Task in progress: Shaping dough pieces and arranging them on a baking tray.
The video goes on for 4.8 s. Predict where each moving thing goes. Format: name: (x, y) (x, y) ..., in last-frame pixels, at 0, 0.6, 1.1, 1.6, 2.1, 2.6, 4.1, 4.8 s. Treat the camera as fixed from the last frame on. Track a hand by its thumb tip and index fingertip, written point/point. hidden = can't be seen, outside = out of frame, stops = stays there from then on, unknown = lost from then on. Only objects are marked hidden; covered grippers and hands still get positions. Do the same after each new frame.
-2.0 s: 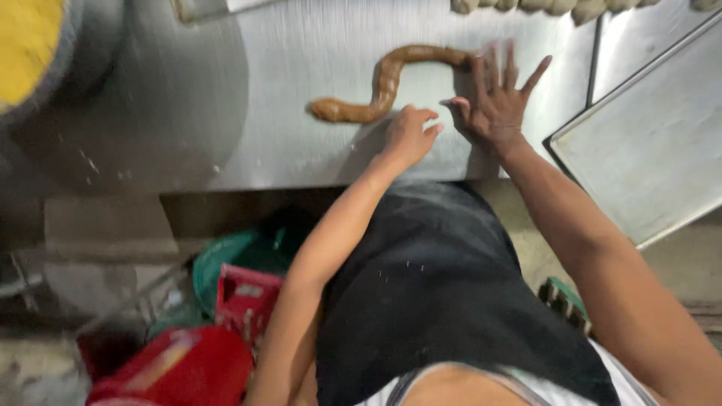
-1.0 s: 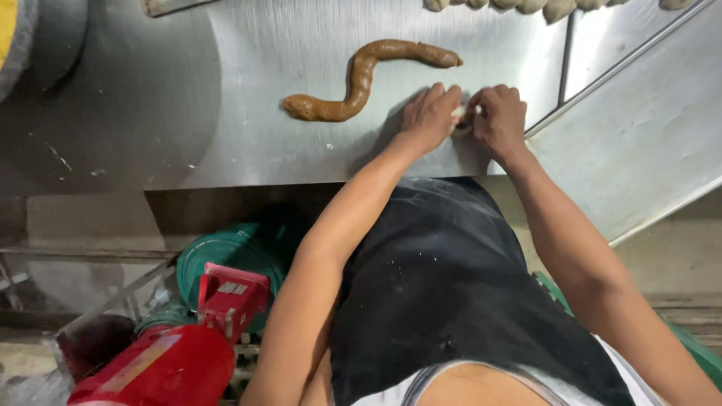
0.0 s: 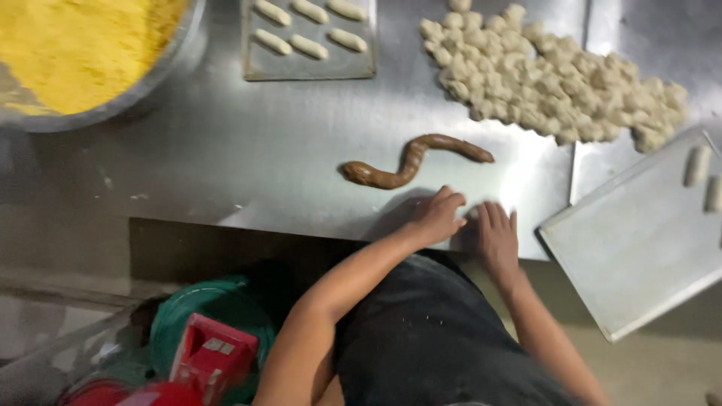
pale dough piece: (474, 213) (510, 215) (547, 217) (685, 219) (721, 177) (703, 183) stops
pale dough piece: hidden hidden hidden hidden hidden hidden (369, 228) (425, 181)
left hand: (461, 219)/(463, 202) (319, 234)/(313, 228) (347, 208)/(344, 207) (414, 214)/(410, 212) (470, 227)/(466, 223) (546, 236)/(529, 223) (370, 233)/(361, 223) (426, 182)/(424, 175)
right hand: (477, 228)/(481, 205) (454, 201)/(493, 183) (530, 218)/(521, 209) (636, 220)/(633, 214) (649, 187)/(671, 184) (613, 298)/(594, 302) (502, 173)/(504, 168) (499, 167)/(503, 161)

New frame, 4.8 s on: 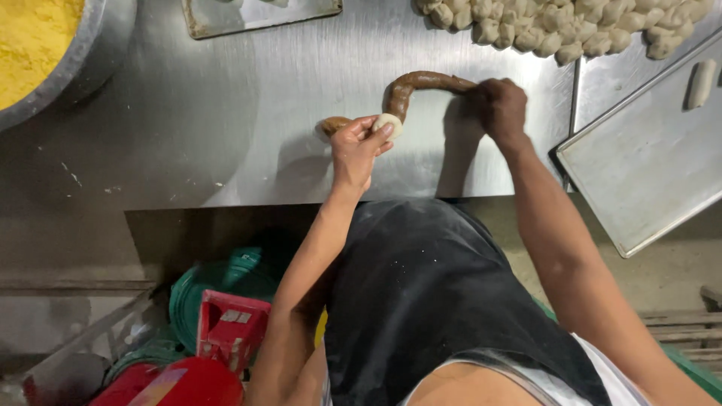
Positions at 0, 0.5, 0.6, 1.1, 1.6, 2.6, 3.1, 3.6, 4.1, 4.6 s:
pale dough piece: (387, 126) (473, 116) (488, 123) (495, 113) (513, 102) (510, 116) (511, 114) (507, 117) (509, 125) (530, 119)
small brown filling piece: hidden (482, 119) (493, 124) (490, 116) (508, 102) (508, 120) (504, 123) hidden hidden hidden
left hand: (387, 128)/(386, 119) (476, 130)/(473, 108) (485, 130)/(483, 112) (483, 117)/(478, 113) (487, 126)/(496, 107) (493, 112)/(499, 94) (498, 119)/(497, 100) (495, 129)/(499, 112) (444, 139)/(436, 124) (407, 141)/(398, 135)
right hand: (477, 96)/(481, 89) (489, 126)/(487, 115) (501, 127)/(502, 117) (507, 128)/(502, 108) (513, 113)/(516, 102) (520, 105)/(521, 87) (511, 121)/(523, 106) (508, 127)/(509, 112) (479, 158)/(514, 122) (499, 140)/(532, 111)

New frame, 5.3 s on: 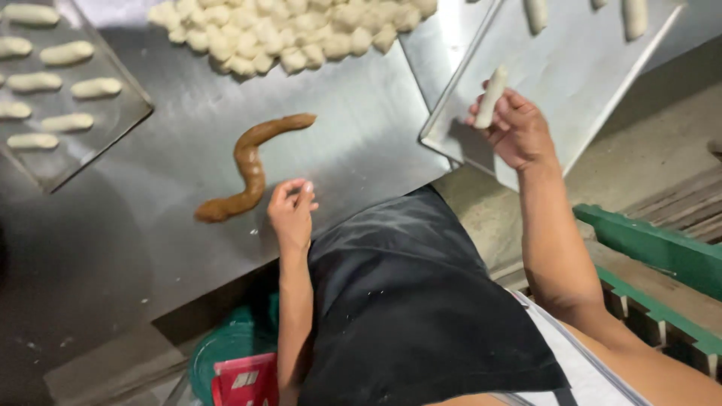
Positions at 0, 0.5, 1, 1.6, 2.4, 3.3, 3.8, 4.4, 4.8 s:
pale dough piece: (490, 98) (568, 37) (588, 71) stops
pale dough piece: hidden hidden (266, 60) (309, 201) (229, 250) (234, 269) (229, 227) (313, 195) (343, 174)
small brown filling piece: hidden hidden hidden hidden hidden hidden (229, 233) (316, 195) (344, 173)
left hand: (310, 187)/(304, 182) (315, 181)/(309, 178) (282, 69)/(277, 55) (313, 197)/(302, 197) (229, 252)/(225, 242) (232, 270)/(227, 257) (230, 240)/(225, 212) (315, 201)/(309, 179) (346, 171)/(330, 174)
right hand: (500, 100)/(487, 86) (569, 57)/(581, 34) (545, 105)/(558, 81) (364, 140)/(356, 130) (356, 135)/(358, 130) (319, 157)/(328, 144) (247, 247)/(246, 225) (313, 195)/(319, 188) (351, 177)/(353, 171)

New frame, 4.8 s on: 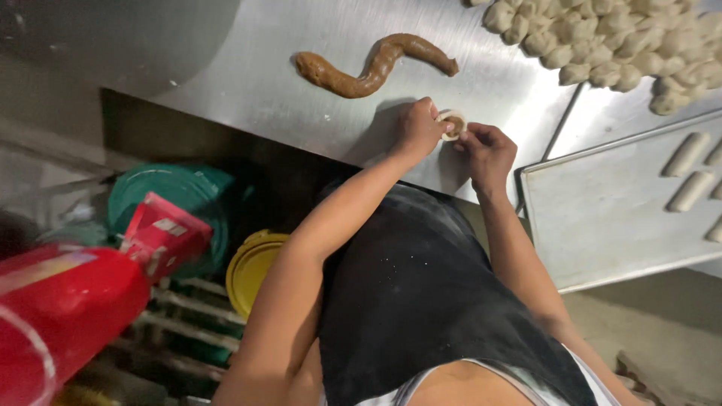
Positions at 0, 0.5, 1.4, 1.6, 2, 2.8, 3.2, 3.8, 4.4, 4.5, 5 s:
pale dough piece: (450, 125) (451, 115) (451, 122) (450, 123) (443, 123) (449, 119) (441, 133) (464, 91) (547, 133) (584, 143) (660, 169)
left hand: (451, 125)/(434, 119) (429, 126)/(442, 112) (437, 115)/(448, 93) (449, 113)/(453, 104) (436, 114)/(442, 104) (439, 111)/(444, 102) (426, 128)/(423, 110) (340, 122)/(328, 115) (404, 117)/(395, 111) (414, 121)/(407, 116) (431, 120)/(421, 115)
right hand: (463, 132)/(464, 129) (467, 100)/(466, 99) (467, 99)/(472, 79) (462, 115)/(464, 105) (456, 120)/(460, 105) (461, 122)/(455, 104) (442, 153)/(448, 124) (447, 96)/(493, 65) (561, 135)/(543, 126) (595, 150)/(589, 132) (664, 183)/(665, 186)

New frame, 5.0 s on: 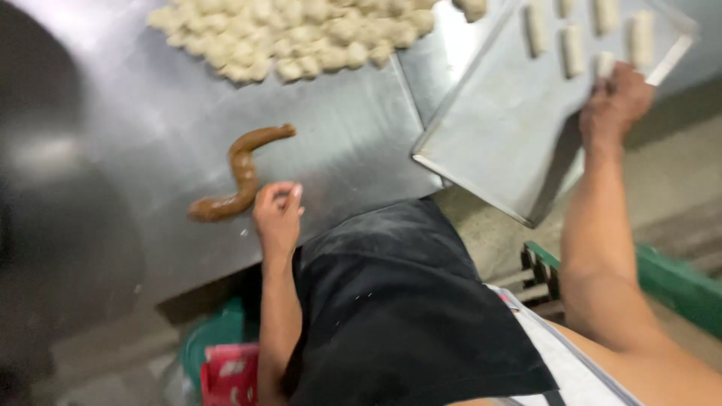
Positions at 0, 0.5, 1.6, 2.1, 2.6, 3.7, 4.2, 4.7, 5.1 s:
pale dough piece: hidden (237, 70) (224, 271) (261, 173) (330, 164) hidden hidden (343, 155) (345, 151)
left hand: (299, 189)/(292, 187) (242, 64)/(235, 60) (223, 275)/(218, 266) (260, 171)/(261, 163) (323, 167)/(327, 149) (320, 170)/(318, 159) (321, 157)/(322, 155) (339, 149)/(331, 146) (339, 157)/(330, 151)
right hand: (619, 81)/(621, 84) (576, 130)/(584, 113) (286, 141)/(277, 133) (329, 167)/(325, 144) (328, 161)/(331, 153) (310, 113)/(308, 72) (310, 136)/(309, 96) (336, 152)/(337, 139) (352, 155)/(341, 149)

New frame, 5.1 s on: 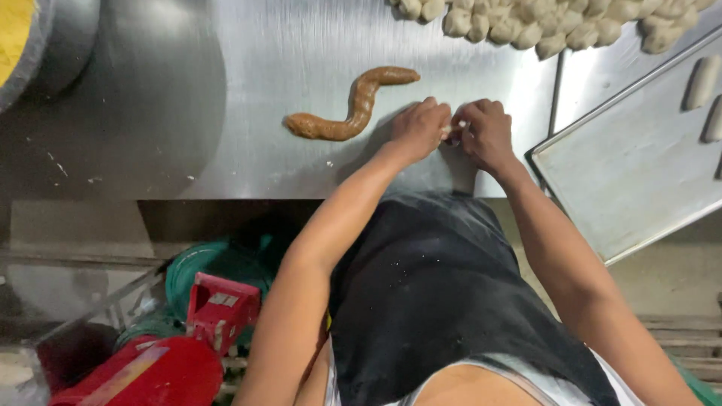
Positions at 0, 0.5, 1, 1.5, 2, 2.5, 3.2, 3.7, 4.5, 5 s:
brown filling rope: (361, 104) (361, 104) (361, 104) (361, 104) (361, 104) (361, 104) (361, 104) (334, 118) (340, 111) (366, 137)
pale dough piece: (455, 129) (452, 129) (441, 145) (445, 139) (450, 133) (599, 135) hidden hidden hidden hidden
left hand: (446, 132)/(442, 123) (438, 132)/(441, 115) (426, 148)/(419, 132) (329, 182)/(319, 178) (365, 151)/(358, 148) (374, 156)/(369, 152) (326, 121)/(319, 121) (316, 125)/(317, 114) (363, 117)/(357, 84) (351, 184)/(327, 145)
right hand: (459, 135)/(452, 125) (460, 129)/(456, 119) (445, 170)/(442, 138) (442, 70)/(485, 25) (462, 144)/(460, 129) (592, 137)/(593, 125) (460, 91)/(483, 59) (378, 121)/(361, 81) (357, 112)/(372, 72) (407, 185)/(422, 146)

